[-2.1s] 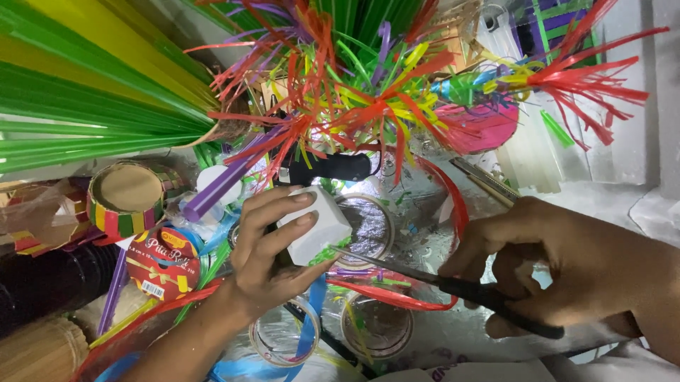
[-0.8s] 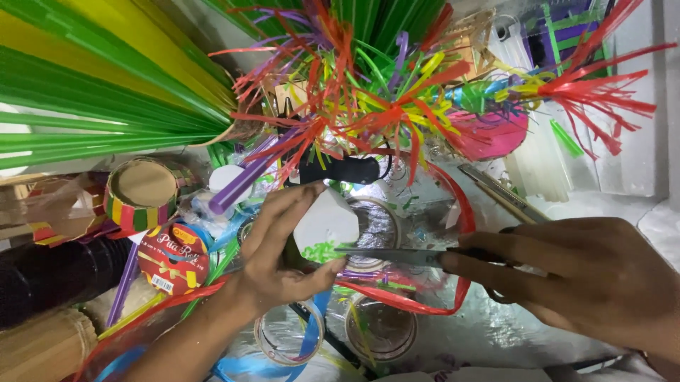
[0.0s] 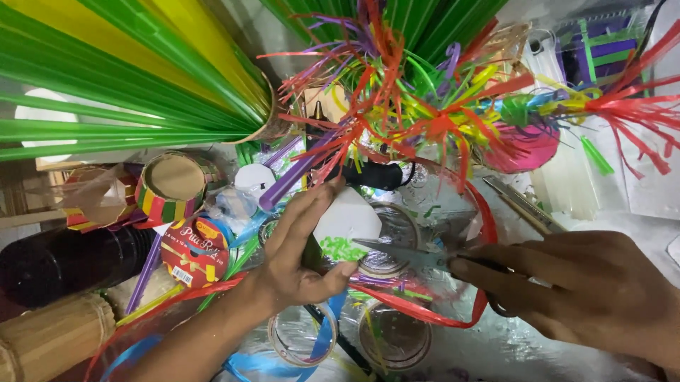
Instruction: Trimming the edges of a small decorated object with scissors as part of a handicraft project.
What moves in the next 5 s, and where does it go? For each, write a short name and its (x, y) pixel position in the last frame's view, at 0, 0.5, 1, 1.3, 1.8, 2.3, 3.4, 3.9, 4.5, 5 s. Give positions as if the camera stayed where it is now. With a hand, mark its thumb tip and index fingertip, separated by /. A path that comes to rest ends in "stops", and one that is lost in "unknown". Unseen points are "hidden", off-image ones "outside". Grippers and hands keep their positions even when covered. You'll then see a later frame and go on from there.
black-handled scissors: (441, 261) (444, 261) (442, 259) (445, 255) (447, 254) (446, 252) (462, 259) (439, 237) (434, 240) (432, 241)
white octagonal block with green decoration: (346, 225) (348, 225) (348, 224) (349, 224) (349, 224) (349, 224) (277, 218) (278, 219) (289, 226) (291, 226)
left hand: (350, 263)/(325, 196) (351, 261)/(321, 193) (352, 260)/(321, 191) (353, 261)/(322, 191) (351, 259)/(322, 191) (352, 261)/(325, 192) (273, 266)/(239, 184) (274, 267)/(243, 185) (287, 274)/(261, 200) (289, 273)/(261, 198)
right hand: (498, 289)/(459, 270) (502, 286)/(459, 269) (516, 278)/(456, 265) (514, 267)/(461, 251) (514, 267)/(462, 254) (517, 249)/(462, 245) (511, 287)/(471, 262) (505, 262)/(453, 242) (507, 258)/(448, 244) (502, 251)/(447, 246)

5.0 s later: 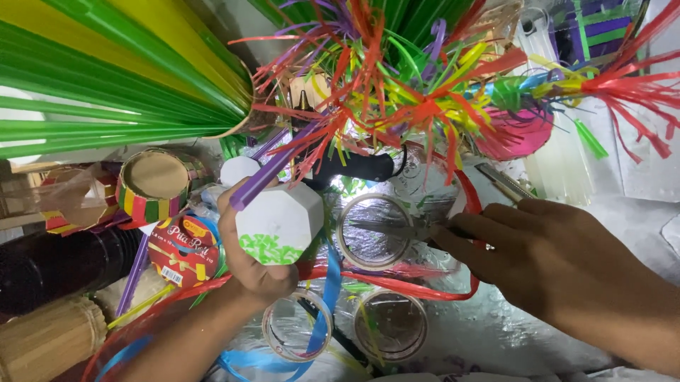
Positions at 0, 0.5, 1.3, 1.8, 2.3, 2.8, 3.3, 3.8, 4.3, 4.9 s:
black-handled scissors: (425, 232) (425, 234) (418, 251) (471, 227) (445, 204) (440, 206) (460, 205) (462, 207) (478, 208) (471, 229)
white octagonal block with green decoration: (278, 223) (279, 223) (278, 221) (283, 221) (360, 247) (383, 246) (386, 253) stops
left hand: (277, 271)/(246, 194) (276, 269)/(246, 194) (275, 271)/(248, 192) (286, 268)/(254, 190) (376, 283)/(344, 220) (388, 285)/(381, 223) (356, 236)/(346, 232) (396, 224)/(367, 230) (421, 200)/(387, 207) (399, 197)/(395, 194)
right hand: (496, 240)/(439, 237) (485, 258)/(439, 233) (458, 299)/(426, 258) (519, 265)/(486, 210) (475, 234)/(458, 198) (461, 228)/(450, 193) (447, 224)/(468, 190) (457, 219)/(468, 195) (453, 229)/(488, 190) (458, 246)/(470, 211)

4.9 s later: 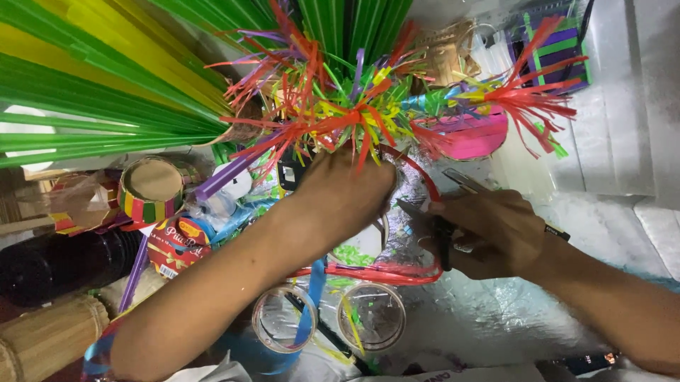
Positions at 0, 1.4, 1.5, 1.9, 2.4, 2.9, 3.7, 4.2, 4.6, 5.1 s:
black-handled scissors: (433, 225) (417, 222) (409, 220) (399, 224) (391, 232) (369, 233) (370, 239) (374, 248) (374, 252) (384, 253)
left hand: (376, 198)/(372, 196) (337, 209)/(342, 196) (334, 211)/(338, 189) (322, 211)/(321, 205) (323, 223)/(323, 213) (339, 238)/(337, 222) (353, 248)/(354, 236) (349, 254)/(352, 242) (352, 253)/(354, 242) (297, 210)/(301, 209)
right hand: (424, 241)/(430, 208) (422, 234)/(418, 207) (421, 227)/(414, 208) (428, 236)/(411, 212) (419, 246)/(402, 218) (411, 249)/(379, 235) (426, 266)/(374, 238) (396, 273)/(378, 247) (387, 279)/(372, 252) (399, 291)/(374, 242)

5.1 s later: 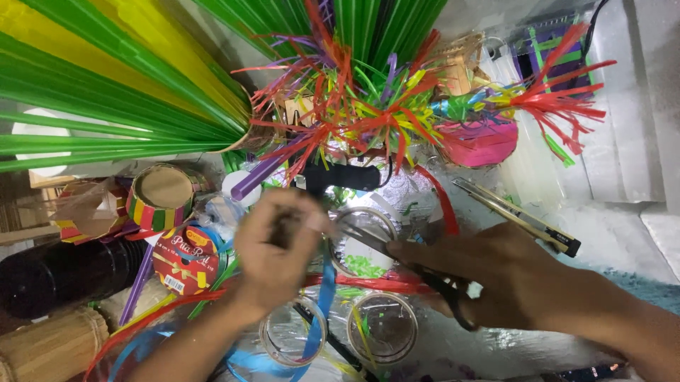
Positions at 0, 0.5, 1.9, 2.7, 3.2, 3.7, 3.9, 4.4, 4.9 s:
black-handled scissors: (402, 260) (414, 289) (437, 287) (443, 278) (443, 281) (443, 282) (443, 283) (442, 279) (448, 254)
small green plastic strip: hidden (299, 215) (312, 219) stops
left hand: (315, 217)/(318, 216) (290, 203)/(287, 204) (334, 213)/(327, 212) (336, 215)/(327, 213) (336, 215)/(329, 214) (337, 217)/(329, 213) (337, 217)/(329, 215) (337, 218)/(329, 215) (339, 212)/(335, 209)
right hand: (417, 299)/(393, 248) (433, 347)/(384, 264) (498, 339)/(442, 284) (544, 312)/(455, 274) (526, 315)/(450, 275) (533, 316)/(451, 277) (537, 321)/(449, 277) (539, 309)/(451, 273) (486, 290)/(448, 239)

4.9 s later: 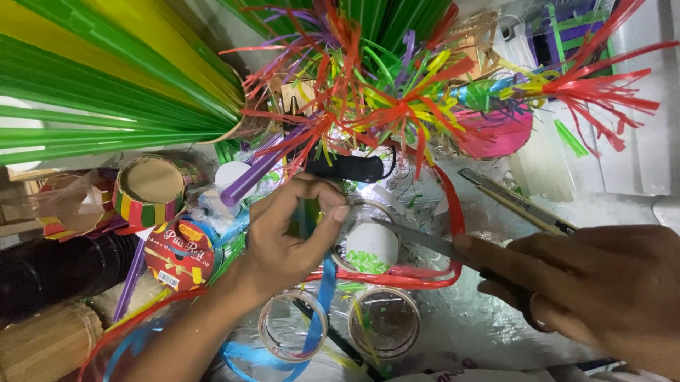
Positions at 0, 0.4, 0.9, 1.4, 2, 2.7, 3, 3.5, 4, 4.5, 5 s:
black-handled scissors: (457, 253) (431, 248) (417, 245) (416, 248) (413, 252) (412, 252) (424, 269) (431, 286) (430, 284) (447, 273) (447, 272)
small green plastic strip: (313, 215) (326, 220) (316, 240) (327, 244) hidden hidden (326, 199) (328, 200) (326, 201) hidden hidden
left hand: (341, 208)/(337, 204) (352, 220)/(333, 212) (360, 235)/(334, 234) (365, 240)/(335, 239) (373, 248)/(340, 246) (376, 249)/(335, 236) (334, 197)/(323, 170) (335, 200)/(336, 188) (337, 203)/(337, 187) (384, 274)/(391, 269) (393, 265)/(402, 253)
right hand: (497, 290)/(458, 237) (434, 278)/(438, 235) (423, 278)/(425, 238) (426, 281)/(426, 243) (422, 291)/(420, 251) (422, 292)/(409, 250) (434, 323)/(434, 262) (452, 354)/(411, 271) (460, 357)/(419, 267) (474, 266)/(460, 261) (475, 260)/(463, 258)

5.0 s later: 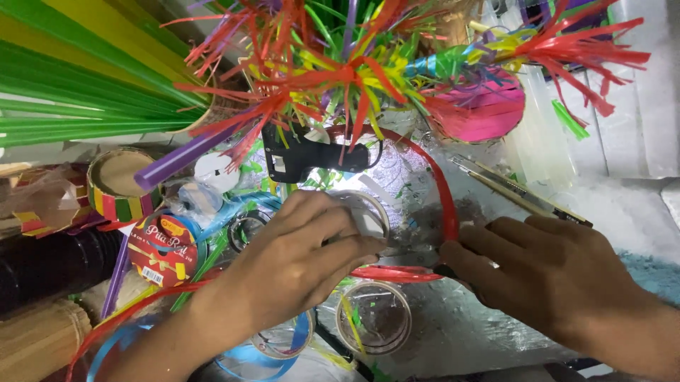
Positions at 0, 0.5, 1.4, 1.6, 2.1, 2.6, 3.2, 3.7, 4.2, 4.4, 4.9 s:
black-handled scissors: (436, 263) (435, 261) (461, 240) (457, 242) (456, 238) (456, 238) (449, 230) (433, 233) (387, 206) (412, 214) (400, 231)
small green plastic strip: hidden hidden hidden hidden hidden hidden (297, 236) (298, 224) (299, 215) (292, 221) (292, 226)
left hand: (373, 256)/(382, 243) (368, 254)/(367, 254) (367, 255)/(375, 247) (367, 253)/(371, 241) (367, 247)/(359, 235) (363, 243)/(357, 229) (344, 250)/(345, 239) (343, 250)/(343, 242) (334, 213)/(323, 208) (334, 216)/(320, 214) (330, 218)/(327, 216)
right hand: (466, 251)/(453, 248) (478, 246)/(456, 260) (516, 251)/(494, 227) (503, 261)/(492, 232) (506, 250)/(488, 225) (501, 253)/(487, 230) (511, 238)/(478, 219) (439, 262)/(445, 228) (381, 237)/(413, 199) (438, 248)/(440, 209) (423, 275)/(429, 240)

